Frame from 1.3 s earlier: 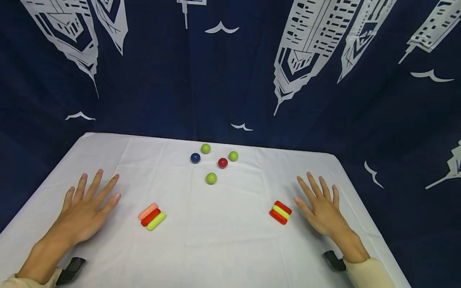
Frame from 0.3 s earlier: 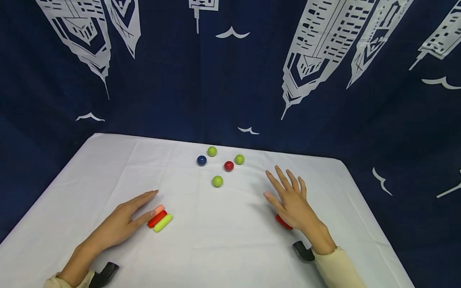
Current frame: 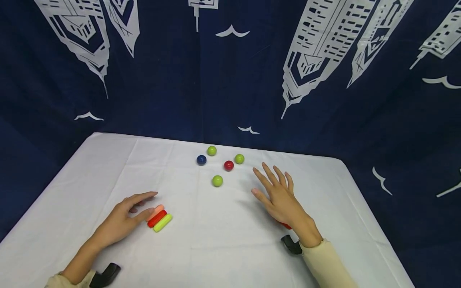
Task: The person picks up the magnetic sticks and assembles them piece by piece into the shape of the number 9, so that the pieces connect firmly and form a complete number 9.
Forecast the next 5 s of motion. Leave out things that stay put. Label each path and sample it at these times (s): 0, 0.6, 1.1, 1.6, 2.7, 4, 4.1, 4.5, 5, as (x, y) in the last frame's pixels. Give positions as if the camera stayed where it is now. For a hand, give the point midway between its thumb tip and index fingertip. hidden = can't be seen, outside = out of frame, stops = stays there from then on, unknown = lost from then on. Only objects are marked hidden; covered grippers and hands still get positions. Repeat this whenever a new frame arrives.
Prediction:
green magnetic ball: (218, 181) (218, 181) (218, 181) (217, 182) (227, 191) (242, 202) stops
pink magnetic stick: (156, 211) (156, 211) (156, 211) (156, 211) (155, 211) (155, 211) (156, 210) (155, 208) (163, 200)
left hand: (161, 203) (160, 209) (160, 210) (159, 210) (159, 212) (159, 213) (159, 212) (158, 210) (167, 202)
right hand: (258, 180) (232, 177) (223, 178) (222, 181) (229, 191) (245, 202) stops

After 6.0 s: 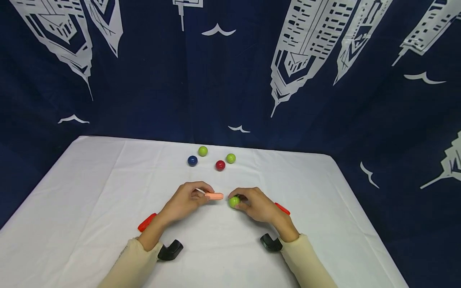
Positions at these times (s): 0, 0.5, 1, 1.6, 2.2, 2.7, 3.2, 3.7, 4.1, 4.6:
pink magnetic stick: (214, 196) (217, 201) stops
left hand: (216, 197) (220, 201) (221, 202) (221, 203) (221, 203) (221, 203) (215, 191) (202, 160) (197, 156) (201, 161)

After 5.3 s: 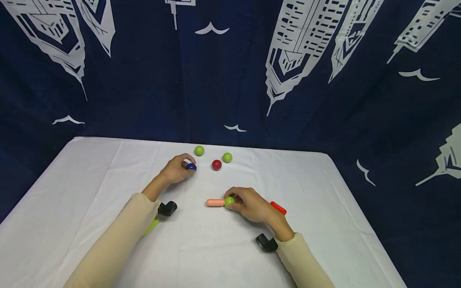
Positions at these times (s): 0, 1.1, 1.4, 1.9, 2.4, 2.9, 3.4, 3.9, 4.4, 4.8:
blue magnetic ball: (191, 168) (197, 192) (198, 196) (200, 199) stops
left hand: (199, 167) (204, 192) (205, 197) (207, 199) (207, 201) (195, 203) (176, 209) (161, 220) (162, 220) (163, 224)

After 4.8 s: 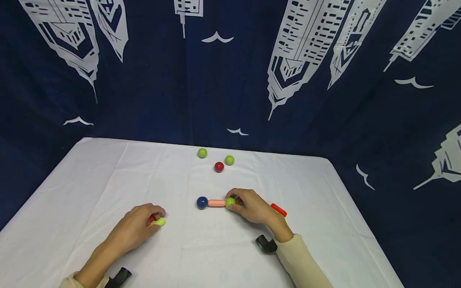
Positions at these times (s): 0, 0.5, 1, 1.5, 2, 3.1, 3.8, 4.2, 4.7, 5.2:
yellow-green magnetic stick: (157, 223) (164, 222) (182, 223) (193, 219) (198, 218) stops
left hand: (168, 222) (175, 220) (193, 212) (201, 206) (206, 204) stops
right hand: (232, 203) (232, 203) (232, 203) (232, 203) (232, 203) (232, 202) (238, 173) (237, 160) stops

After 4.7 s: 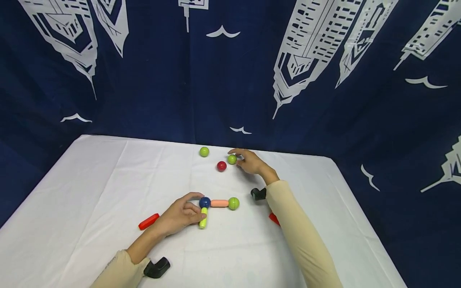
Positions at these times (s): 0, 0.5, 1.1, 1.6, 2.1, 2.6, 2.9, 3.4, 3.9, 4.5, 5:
green magnetic ball: (232, 159) (232, 160) (237, 159) (233, 170) (223, 203) (212, 230) (207, 232) (206, 234) (208, 233) (209, 232) (207, 227)
right hand: (238, 158) (237, 159) (240, 159) (235, 171) (225, 204) (214, 229) (210, 232) (210, 233) (212, 233) (213, 233) (227, 228)

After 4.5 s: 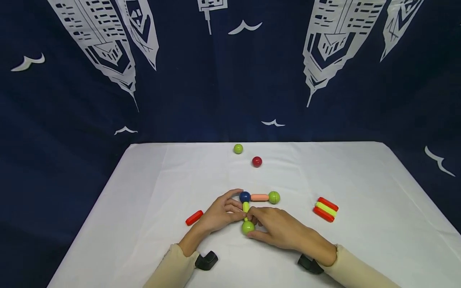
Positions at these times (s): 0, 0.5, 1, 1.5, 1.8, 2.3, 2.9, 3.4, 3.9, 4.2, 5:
red magnetic stick: (323, 214) (323, 214) (323, 214) (323, 214) (318, 212) (315, 214) (312, 213) (309, 213) (300, 213) (291, 212) (276, 212)
left hand: (249, 202) (249, 203) (252, 208) (253, 215) stops
right hand: (252, 229) (266, 224) (296, 211) (319, 210) (320, 212) (317, 214) (314, 214) (309, 213) (299, 214) (290, 214) (275, 215)

